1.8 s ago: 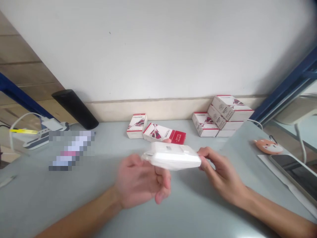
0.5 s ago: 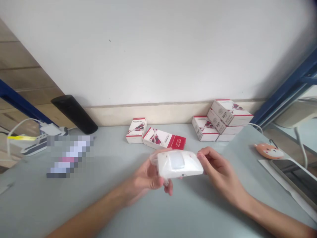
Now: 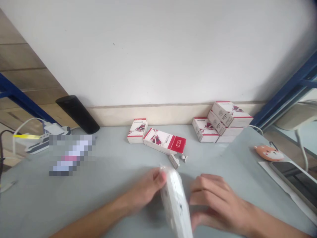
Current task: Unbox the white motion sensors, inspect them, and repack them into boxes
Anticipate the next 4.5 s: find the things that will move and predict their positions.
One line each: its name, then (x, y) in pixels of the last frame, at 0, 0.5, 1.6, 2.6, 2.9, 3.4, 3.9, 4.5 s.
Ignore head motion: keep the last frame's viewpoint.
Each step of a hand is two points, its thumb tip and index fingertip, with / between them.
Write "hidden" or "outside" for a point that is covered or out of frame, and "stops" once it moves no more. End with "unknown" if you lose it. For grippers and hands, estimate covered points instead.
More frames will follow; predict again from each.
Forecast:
white motion sensor in clear wrap: (175, 202) (173, 174) (207, 131) (213, 138) (211, 143) (219, 142) (214, 149) (204, 150)
red and white product box: (162, 141) (162, 141) (171, 143) (181, 153) (183, 158) (182, 158) (183, 156) (185, 159)
left hand: (165, 170)/(173, 183) (166, 149)/(178, 159) (184, 155)/(184, 140) (183, 153)/(182, 130) (186, 158)/(184, 135) (186, 160)/(184, 136) (187, 160)/(185, 137) (189, 162)/(182, 138)
right hand: (191, 228)/(192, 206) (190, 197)/(187, 189) (216, 133)/(211, 125) (202, 152)/(220, 133) (202, 155)/(216, 142) (209, 149)/(220, 148) (207, 157)/(224, 155) (201, 168)/(214, 146)

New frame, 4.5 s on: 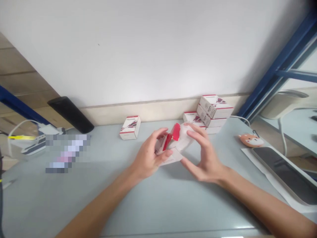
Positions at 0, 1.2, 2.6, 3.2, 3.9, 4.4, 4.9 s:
red and white product box: (169, 148) (149, 138) (147, 144) (147, 145) (149, 141) (155, 145) (159, 143)
white mounting bracket: (165, 153) (165, 153) (142, 129) (142, 135) (151, 137) hidden hidden
small white swivel piece: (173, 149) (173, 149) (173, 149) (173, 149) (178, 133) (169, 139) (158, 147)
left hand: (171, 150)/(166, 129) (135, 126)/(140, 118) (128, 126)/(138, 118) (129, 127)/(139, 121) (137, 134)/(142, 130) (159, 150)/(153, 136) (156, 150)/(153, 135)
right hand: (183, 155)/(188, 132) (170, 158)/(166, 148) (146, 129)/(140, 132) (147, 139)/(141, 141) (174, 139)/(171, 136) (169, 145)/(170, 148) (166, 142)/(166, 131)

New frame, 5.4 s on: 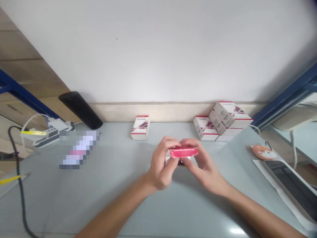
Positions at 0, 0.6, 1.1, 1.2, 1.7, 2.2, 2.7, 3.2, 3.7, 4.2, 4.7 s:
red and white product box: (181, 155) (179, 156) (176, 150) (175, 148) (171, 148) (162, 146) (169, 138) (154, 126) stops
red and white product box: (205, 128) (205, 128) (205, 128) (205, 128) (205, 128) (205, 128) (205, 128) (205, 128) (203, 125) (199, 126) (193, 127)
left hand: (177, 156)/(183, 148) (182, 171)/(182, 151) (175, 158)/(182, 149) (174, 156)/(182, 147) (167, 148)/(175, 141) (148, 134)/(154, 131) (142, 132)/(145, 125) (146, 131)/(148, 126) (152, 138)/(155, 127) stops
right hand: (185, 158)/(183, 147) (186, 165)/(182, 154) (185, 162)/(180, 151) (185, 161)/(180, 150) (180, 160)/(175, 147) (177, 161)/(175, 145) (171, 155)/(167, 151) (157, 139)/(148, 134) (198, 132)/(193, 124) (192, 135)/(186, 125) (187, 137)/(182, 128)

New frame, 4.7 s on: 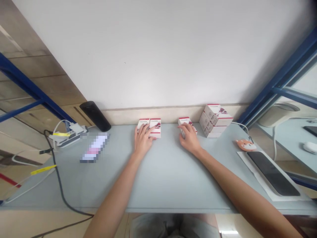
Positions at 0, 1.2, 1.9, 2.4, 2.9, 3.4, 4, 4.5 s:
red and white product box: (187, 126) (185, 125) (174, 136) (181, 139) (182, 144) (180, 142) (173, 144) (173, 142)
left hand: (153, 136)/(155, 127) (166, 138)/(168, 134) (174, 143)/(166, 127) (176, 148)/(178, 139) (178, 152)/(185, 148) (180, 151)/(182, 145) (177, 148)/(178, 141) (178, 146)/(173, 141)
right hand: (182, 135)/(178, 128) (185, 128)/(191, 124) (183, 135)/(178, 127) (194, 129)/(185, 135) (182, 130)/(180, 135) (180, 132)/(179, 136) (178, 137)/(174, 134) (180, 138)/(176, 135)

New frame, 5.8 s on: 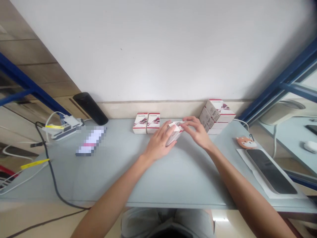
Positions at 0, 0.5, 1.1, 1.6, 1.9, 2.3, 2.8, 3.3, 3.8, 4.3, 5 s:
left hand: (174, 141)/(176, 127) (176, 145)/(184, 133) (172, 142)/(177, 129) (172, 142)/(178, 131) (172, 142)/(177, 130) (171, 142)/(176, 130) (170, 141)/(175, 130) (170, 141)/(176, 131) (169, 141)/(175, 130) stops
right hand: (182, 126)/(181, 130) (188, 132)/(186, 131) (186, 127)/(184, 126) (186, 128)/(185, 129) (182, 132)/(181, 131) (185, 127)/(185, 128) (189, 130)/(185, 131) (188, 133)/(185, 134) (191, 129)/(189, 129) (188, 132)/(187, 124) (190, 130)/(188, 127)

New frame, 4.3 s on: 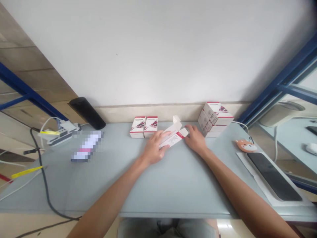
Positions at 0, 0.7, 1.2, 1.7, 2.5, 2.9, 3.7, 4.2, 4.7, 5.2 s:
red and white product box: (172, 136) (172, 135) (171, 136) (174, 137) (173, 137) (172, 136) (166, 136) (166, 138) (162, 141) (162, 141)
white motion sensor: hidden hidden hidden hidden (183, 126) (182, 127) (191, 123) (189, 123) (169, 133) (157, 130)
clear plastic bag: hidden hidden hidden hidden (186, 127) (188, 122) (203, 116) (205, 116) (189, 121) (192, 117)
left hand: (167, 145)/(171, 133) (167, 144)/(170, 133) (167, 144)/(170, 132) (166, 146)/(173, 135) (167, 145)/(172, 133) (165, 144)/(170, 133) (165, 139)/(164, 128) (164, 138)/(165, 133) (166, 133)/(165, 127) (150, 127)/(159, 123)
right hand: (187, 135)/(185, 127) (188, 133)/(187, 130) (184, 130)/(180, 132) (183, 135)/(181, 138) (188, 129)/(188, 129) (189, 126)/(187, 122) (203, 116)/(202, 119) (202, 118)/(203, 120) (189, 121)/(190, 126) (195, 121)/(197, 122)

